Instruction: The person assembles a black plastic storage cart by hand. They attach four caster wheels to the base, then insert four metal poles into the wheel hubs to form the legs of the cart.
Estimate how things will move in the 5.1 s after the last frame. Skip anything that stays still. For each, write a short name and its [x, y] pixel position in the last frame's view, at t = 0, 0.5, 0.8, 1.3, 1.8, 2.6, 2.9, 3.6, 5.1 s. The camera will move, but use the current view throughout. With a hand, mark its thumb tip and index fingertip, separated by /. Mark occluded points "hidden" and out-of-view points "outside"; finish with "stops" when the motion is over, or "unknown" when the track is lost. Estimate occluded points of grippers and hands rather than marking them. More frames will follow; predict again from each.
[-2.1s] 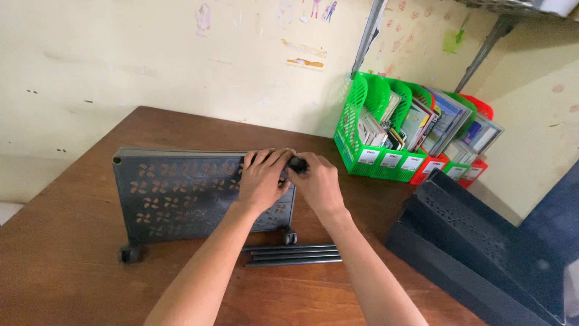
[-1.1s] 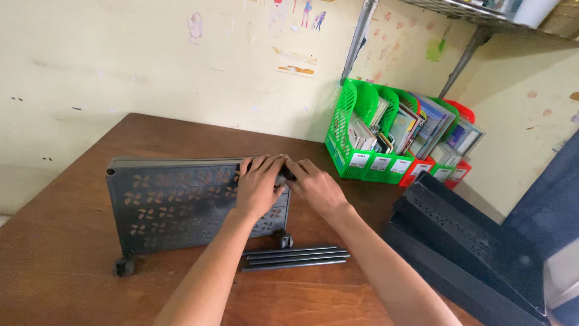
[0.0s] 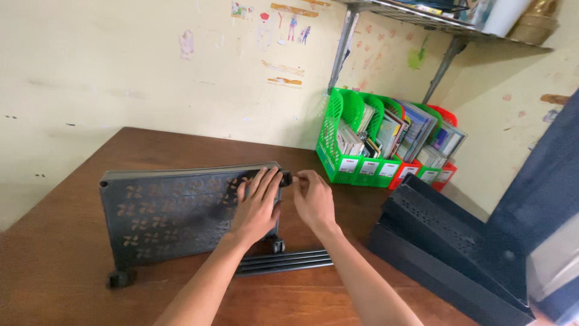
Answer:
black perforated cart base tray: [190, 216] [202, 215] [202, 215] [202, 215] [202, 215] [202, 215] [202, 215] [202, 215] [203, 192]
black caster wheel: [508, 255] [508, 255] [508, 255] hidden hidden hidden hidden [206, 205] [95, 196]
left hand: [278, 208]/[278, 175] [351, 239]/[362, 206] [428, 262]/[441, 234] [476, 280]/[484, 264] [475, 292]/[481, 269] [411, 237]/[417, 211] [353, 228]/[356, 197] [193, 206]/[184, 171] [162, 204]/[136, 178]
right hand: [296, 179]/[300, 176] [363, 229]/[367, 202] [438, 251]/[448, 232] [496, 276]/[505, 263] [488, 286]/[510, 267] [423, 231]/[426, 213] [369, 215]/[372, 196] [211, 203]/[215, 180] [157, 200]/[164, 188]

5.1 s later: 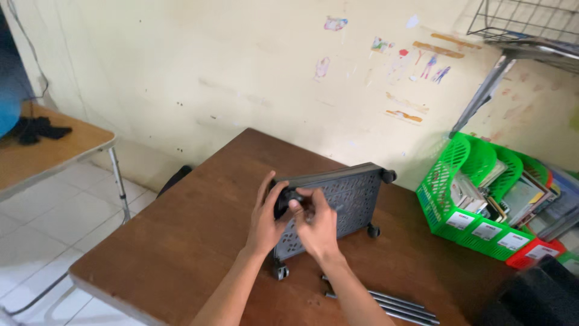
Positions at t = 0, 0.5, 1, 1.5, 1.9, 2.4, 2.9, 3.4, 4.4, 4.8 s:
black perforated cart base tray: [329, 208] [333, 212] [331, 213] [331, 213] [327, 209] [336, 209] [334, 214] [330, 227] stops
black caster wheel: [289, 197] [281, 203] [285, 204] [278, 202] [274, 193] [257, 246] stops
left hand: [294, 209]/[284, 182] [286, 213]/[283, 182] [290, 211]/[281, 182] [282, 209]/[278, 185] [282, 207]/[275, 181] [278, 208]/[285, 190] [254, 216]/[285, 203] [281, 248]/[289, 227] [317, 269]/[322, 252] [343, 312]/[342, 269]
right hand: [294, 205]/[301, 196] [289, 190]/[290, 207] [289, 218]/[289, 190] [274, 206]/[284, 196] [285, 183]/[277, 193] [339, 215]/[345, 192] [352, 300]/[355, 266] [354, 256]/[357, 239] [335, 267]/[334, 252] [350, 312]/[356, 282]

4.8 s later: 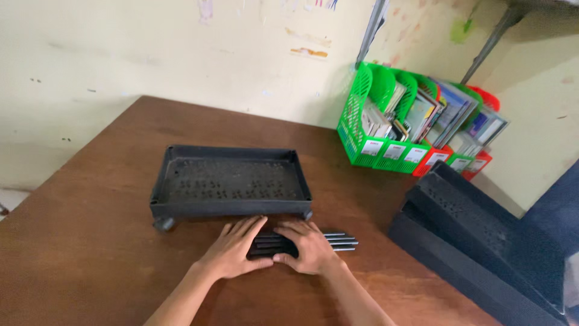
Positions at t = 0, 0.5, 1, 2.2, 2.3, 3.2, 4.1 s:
black perforated cart base tray: [232, 182] [232, 182] [232, 182] [232, 182] [226, 182] [220, 150] [235, 152]
black metal pole: [302, 251] [302, 251] [300, 253] [313, 167] [313, 157] [296, 157] [230, 180]
left hand: [270, 260]/[263, 220] [263, 256]/[262, 234] [265, 260]/[263, 236] [279, 196]/[280, 176] [282, 199]/[284, 177] [253, 190]/[251, 183] [249, 199]/[237, 180]
right hand: [276, 258]/[278, 228] [299, 260]/[300, 247] [299, 255]/[299, 250] [299, 174]/[293, 167] [300, 165]/[294, 155] [273, 166]/[276, 169] [259, 196]/[257, 183]

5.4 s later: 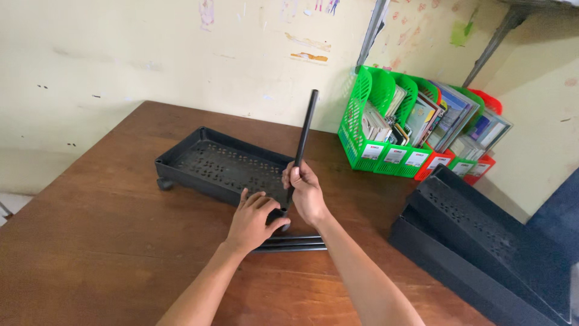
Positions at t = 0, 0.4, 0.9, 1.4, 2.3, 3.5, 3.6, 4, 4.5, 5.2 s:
black perforated cart base tray: [231, 169] [232, 169] [230, 169] [226, 171] [225, 169] [220, 170] [219, 170] [227, 168] [221, 172] [224, 168]
black metal pole: [301, 147] [313, 165] [305, 159] [302, 162] [298, 166] [288, 169] [288, 170] [285, 167] [288, 167] [282, 166]
left hand: [286, 221]/[276, 207] [284, 216]/[279, 206] [281, 214]/[284, 211] [285, 219]/[284, 214] [284, 217]/[280, 214] [278, 220]/[274, 213] [277, 221]/[274, 213] [276, 220]/[272, 209] stops
right hand: [297, 167]/[291, 174] [291, 168]/[301, 192] [290, 170]/[286, 192] [282, 176]/[293, 194] [289, 167]/[291, 184] [283, 149]/[280, 176] [272, 149]/[281, 173] [290, 97]/[305, 127] [296, 100]/[294, 128] [291, 106]/[298, 135]

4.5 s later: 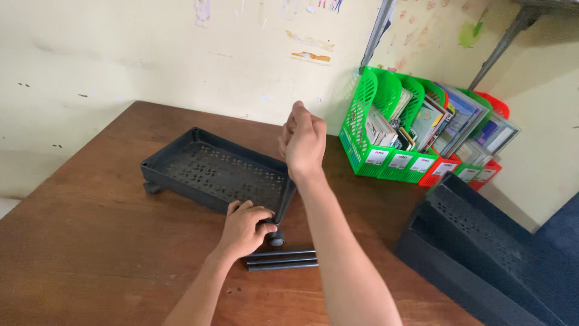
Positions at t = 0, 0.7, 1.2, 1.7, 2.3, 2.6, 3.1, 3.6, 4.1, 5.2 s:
black perforated cart base tray: [218, 175] [221, 170] [220, 173] [225, 167] [217, 166] [215, 168] [212, 167] [217, 167] [216, 162] [216, 162]
black metal pole: [291, 174] [283, 169] [283, 179] [285, 174] [285, 169] [280, 172] [282, 172] [280, 168] [280, 159] [271, 166]
left hand: [276, 225]/[273, 217] [273, 226]/[270, 215] [271, 228]/[266, 217] [268, 226]/[264, 221] [269, 221]/[263, 212] [269, 227]/[259, 221] [265, 221]/[263, 215] [269, 225]/[258, 218] [263, 220]/[254, 212] [260, 217]/[254, 205]
right hand: [302, 101]/[299, 132] [297, 107]/[303, 139] [298, 127]/[292, 155] [268, 178]/[274, 202] [261, 176]/[271, 194] [296, 151]/[290, 174] [284, 143]/[274, 168] [296, 93]/[293, 133] [294, 86]/[273, 120] [264, 131]/[259, 160]

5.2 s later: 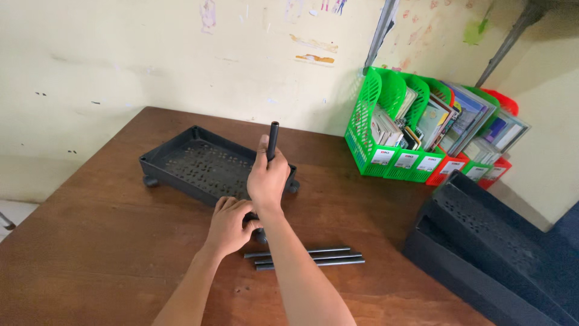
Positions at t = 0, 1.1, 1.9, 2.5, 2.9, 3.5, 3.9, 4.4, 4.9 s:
black perforated cart base tray: [216, 170] [217, 176] [217, 176] [217, 176] [214, 172] [201, 180] [183, 174] [195, 177] [246, 189]
black metal pole: [309, 264] [303, 267] [275, 249] [293, 221] [311, 222] [233, 242] [194, 264] [186, 260] [231, 243]
left hand: [261, 223]/[255, 211] [267, 272]/[267, 261] [214, 236]/[218, 232] [227, 229]/[216, 207] [269, 215]/[249, 210] [163, 222]/[145, 203] [225, 221]/[218, 209] [223, 222]/[219, 205] [195, 220]/[196, 211]
right hand: [261, 139]/[258, 167] [291, 270]/[292, 260] [309, 264]/[313, 252] [318, 246]/[319, 244] [322, 245]/[321, 241] [275, 230]/[261, 205] [245, 240]/[228, 213] [241, 231]/[220, 197] [281, 225]/[264, 195]

